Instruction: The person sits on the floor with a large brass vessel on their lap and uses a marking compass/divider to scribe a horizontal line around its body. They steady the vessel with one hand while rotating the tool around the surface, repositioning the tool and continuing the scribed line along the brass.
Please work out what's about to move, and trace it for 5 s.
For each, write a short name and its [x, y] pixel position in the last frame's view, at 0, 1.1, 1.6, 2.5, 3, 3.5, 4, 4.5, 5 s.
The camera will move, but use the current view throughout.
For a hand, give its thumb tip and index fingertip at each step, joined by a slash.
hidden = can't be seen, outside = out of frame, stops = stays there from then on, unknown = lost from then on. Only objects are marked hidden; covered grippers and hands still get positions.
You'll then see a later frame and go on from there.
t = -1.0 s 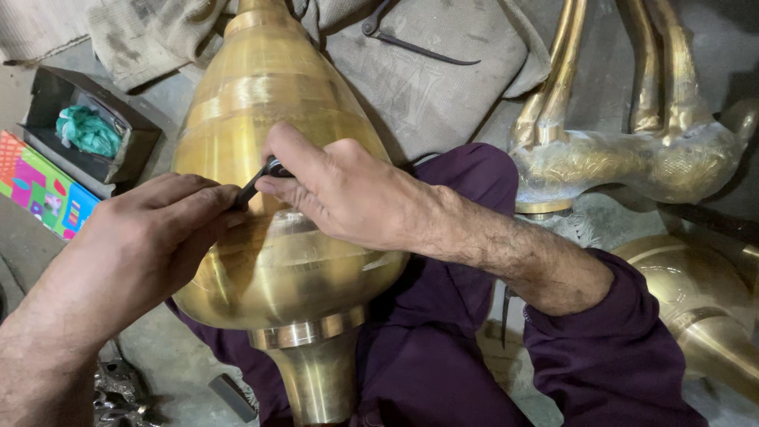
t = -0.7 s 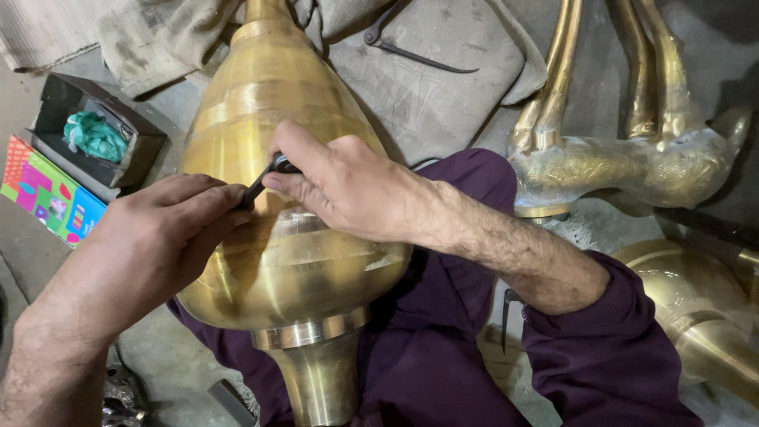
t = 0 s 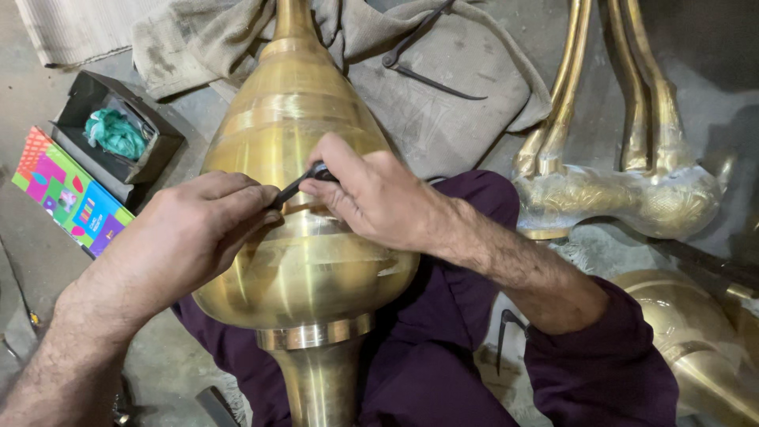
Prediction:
black metal divider compass: [304, 181] [236, 225] [196, 183] [177, 137] [184, 132] [180, 140] [202, 129] [185, 180] [158, 234]
large teardrop-shaped brass vessel: [306, 225] [228, 270] [204, 266] [203, 237] [201, 236] [199, 239] [201, 231] [198, 236] [232, 256]
left hand: [268, 229]/[271, 201] [232, 243]/[251, 221] [208, 224]/[227, 191] [222, 217]/[242, 182] [222, 217]/[245, 180] [219, 220]/[243, 187] [220, 210]/[251, 173] [220, 227]/[245, 205] [240, 236]/[247, 211]
right hand: [307, 187]/[317, 173] [225, 255]/[196, 204] [177, 212]/[198, 208] [173, 153]/[169, 134] [179, 148]/[177, 128] [179, 158]/[171, 136] [207, 153]/[193, 127] [197, 205]/[175, 164] [29, 251]/[48, 173]

